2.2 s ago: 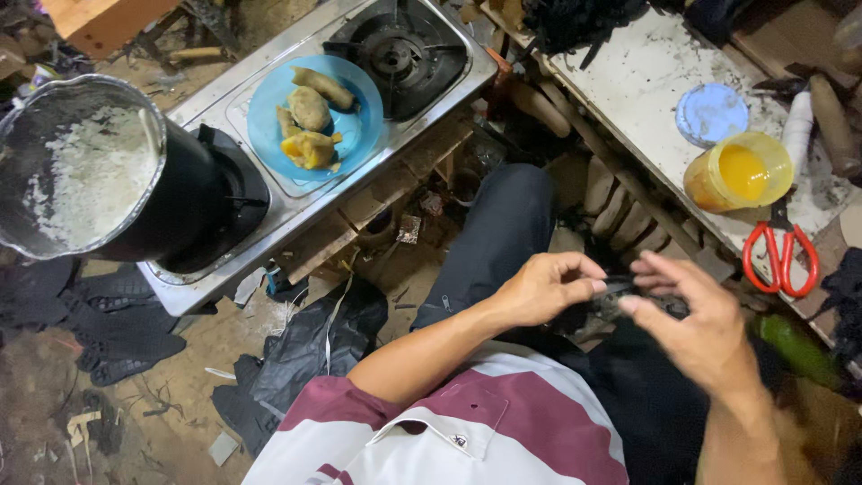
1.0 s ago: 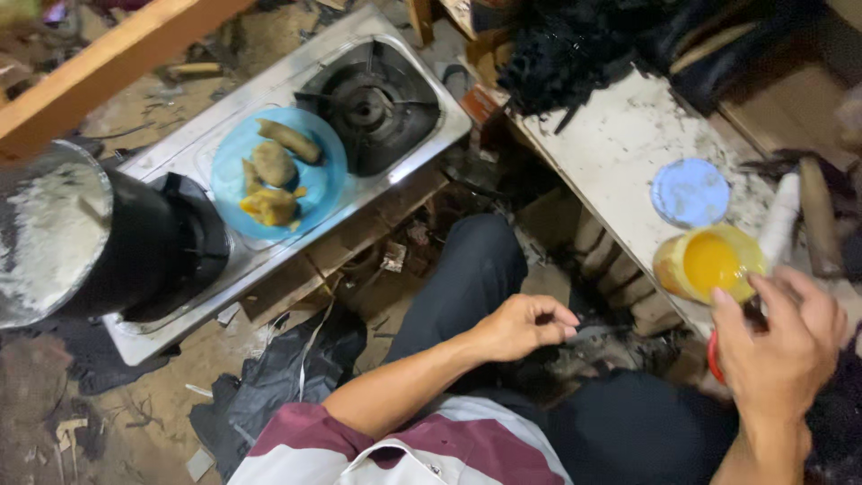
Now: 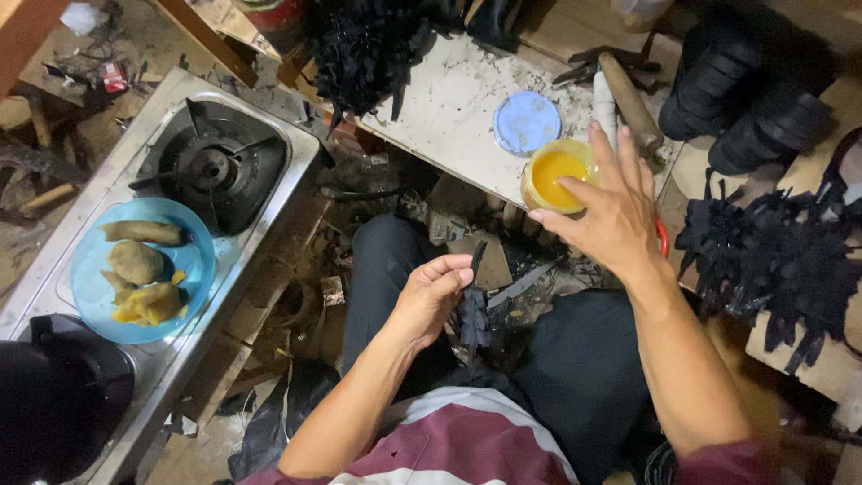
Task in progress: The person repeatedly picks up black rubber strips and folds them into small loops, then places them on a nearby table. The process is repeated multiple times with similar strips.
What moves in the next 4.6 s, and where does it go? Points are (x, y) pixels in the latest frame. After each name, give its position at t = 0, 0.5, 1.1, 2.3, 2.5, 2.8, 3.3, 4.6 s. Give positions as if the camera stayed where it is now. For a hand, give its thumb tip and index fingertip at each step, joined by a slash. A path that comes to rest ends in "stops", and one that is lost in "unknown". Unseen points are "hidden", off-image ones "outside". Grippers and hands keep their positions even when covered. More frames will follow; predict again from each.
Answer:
black rubber strip with flower shapes: (473, 313) (482, 312) (484, 324) (483, 258) (476, 248) (469, 240) (458, 219) (518, 268)
left hand: (466, 273)/(473, 261) (475, 271)/(487, 256) (476, 280)/(493, 259) (486, 295)/(487, 299) (482, 289)/(479, 297) (475, 277)/(474, 286) (465, 260)/(464, 270) (507, 306)/(508, 308)
right hand: (543, 222)/(566, 183) (508, 278)/(500, 249) (519, 262)/(494, 250) (535, 230)/(550, 200) (556, 213)/(574, 198) (559, 212)/(578, 209) (507, 308)/(499, 285) (525, 297)/(546, 259)

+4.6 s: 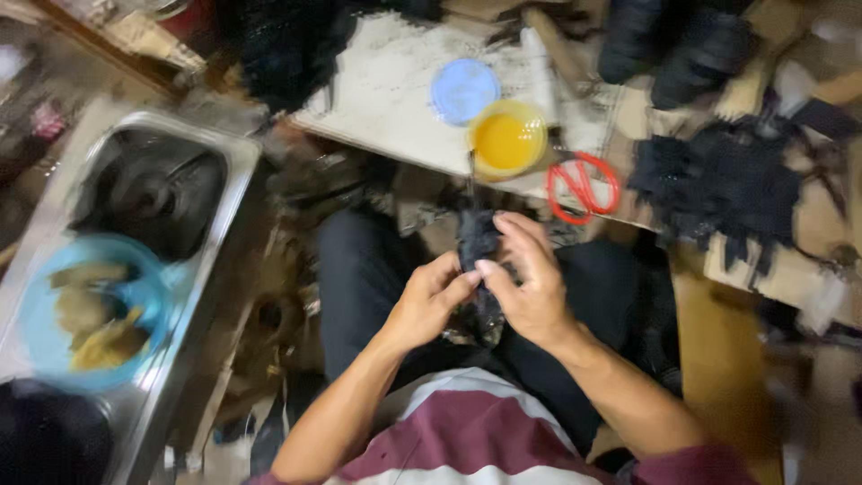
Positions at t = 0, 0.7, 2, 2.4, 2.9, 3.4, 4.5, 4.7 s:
black rubber strip with flower shapes: hidden hidden (470, 272) (468, 293) (474, 293) (447, 320) (451, 325) (448, 314)
left hand: (474, 277)/(477, 279) (429, 215)/(431, 213) (456, 267)/(458, 267) (448, 283)/(449, 266) (460, 279)/(476, 265) (429, 298)/(451, 279) (445, 307)/(442, 303) (447, 287)/(446, 282)
right hand: (487, 264)/(500, 223) (745, 208)/(814, 177) (453, 268)/(453, 232) (463, 257)/(473, 208) (460, 260)/(451, 219) (449, 284)/(434, 248) (512, 225)/(522, 194) (493, 182)/(512, 145)

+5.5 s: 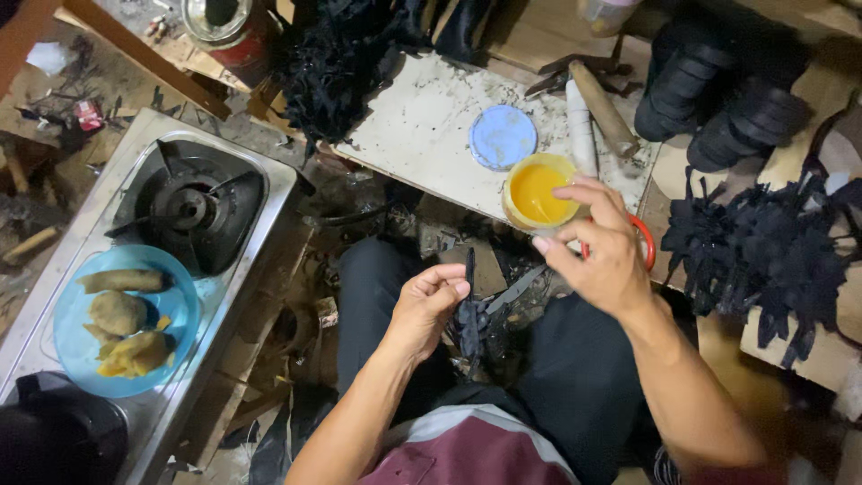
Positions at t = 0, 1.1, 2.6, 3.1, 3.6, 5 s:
black rubber strip with flower shapes: (470, 321) (480, 354) (473, 284) (452, 257) (469, 258) (484, 275)
left hand: (464, 284)/(467, 270) (469, 310)/(492, 277) (486, 322)/(481, 328) (474, 290)/(475, 291) (464, 278)/(470, 286) (483, 297)/(487, 301)
right hand: (541, 246)/(555, 239) (523, 277)/(503, 272) (540, 242)/(555, 216) (499, 302)/(511, 265) (500, 322)/(505, 282) (512, 330)/(500, 313)

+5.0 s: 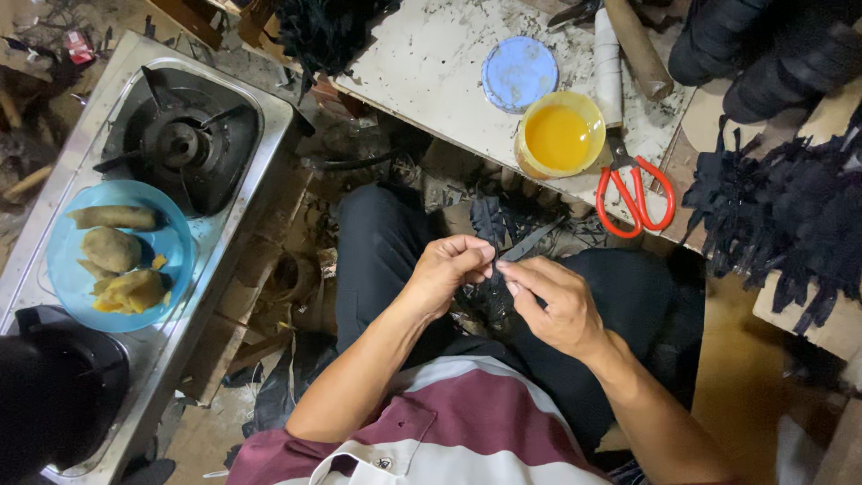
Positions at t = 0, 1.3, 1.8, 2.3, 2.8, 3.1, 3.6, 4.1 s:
black rubber strip with flower shapes: (489, 226) (503, 231) (666, 232) outside hidden hidden hidden hidden
left hand: (487, 250)/(491, 254) (495, 262)/(497, 263) (528, 298)/(534, 293) (486, 277)/(494, 272) (437, 163)/(437, 153) (363, 15)/(351, 1) outside (472, 250)/(491, 240)
right hand: (514, 284)/(504, 265) (529, 271)/(541, 237) (676, 262)/(731, 235) outside (594, 289)/(603, 270) (561, 305)/(564, 287) (549, 310)/(550, 292) (521, 263)/(559, 200)

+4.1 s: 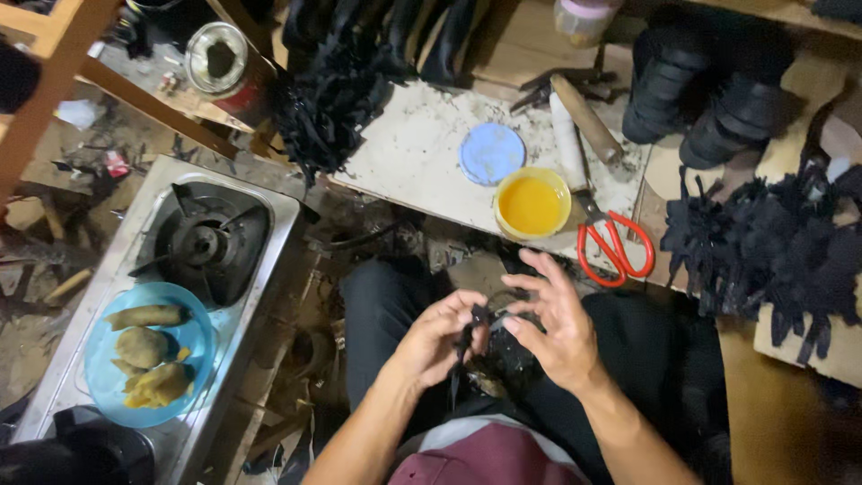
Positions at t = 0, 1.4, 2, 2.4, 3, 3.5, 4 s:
black rubber strip with flower shapes: (470, 334) (506, 336) (476, 357) (463, 360) (468, 367) (462, 377) (453, 379)
left hand: (466, 316)/(484, 304) (499, 345)/(507, 337) (474, 323)/(479, 319) (467, 318)/(474, 305) (474, 320)/(487, 293) (468, 331)/(486, 294) (462, 339)/(481, 298)
right hand: (514, 323)/(539, 262) (513, 317)/(518, 274) (521, 239)/(537, 208) (512, 254)/(529, 211) (496, 316)/(482, 290) (506, 307)/(479, 297) (520, 294)/(486, 281)

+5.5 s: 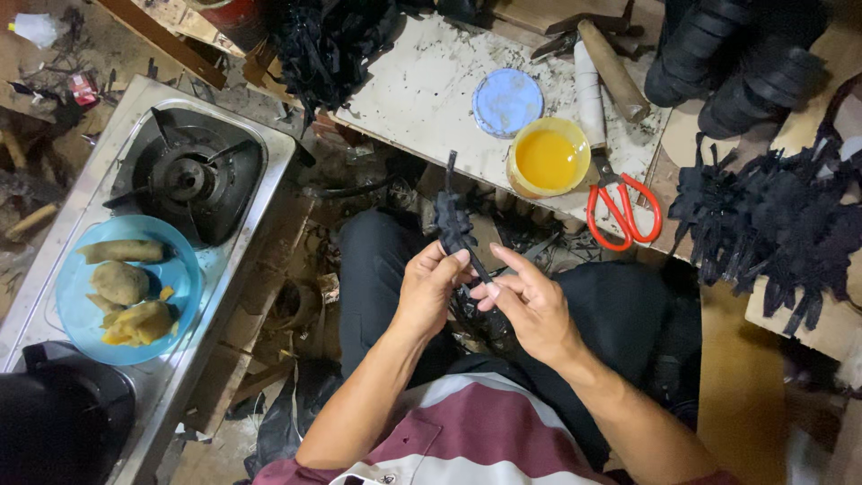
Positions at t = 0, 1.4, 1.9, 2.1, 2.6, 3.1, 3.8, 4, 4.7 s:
black rubber strip with flower shapes: (454, 224) (468, 232) (461, 230) (467, 231) (488, 233) (639, 227) hidden hidden hidden
left hand: (464, 254)/(469, 253) (471, 256)/(475, 258) (464, 250)/(469, 254) (473, 255)/(474, 262) (485, 274)/(488, 276) (513, 305)/(521, 291) (435, 201)/(438, 193) (403, 117)/(395, 103) outside
right hand: (490, 289)/(491, 248) (515, 294)/(483, 281) (511, 295)/(493, 293) (513, 291)/(494, 276) (517, 276)/(522, 245) (647, 261)/(694, 230) (812, 284)/(852, 268) (741, 292)/(751, 280) (664, 297)/(677, 276)

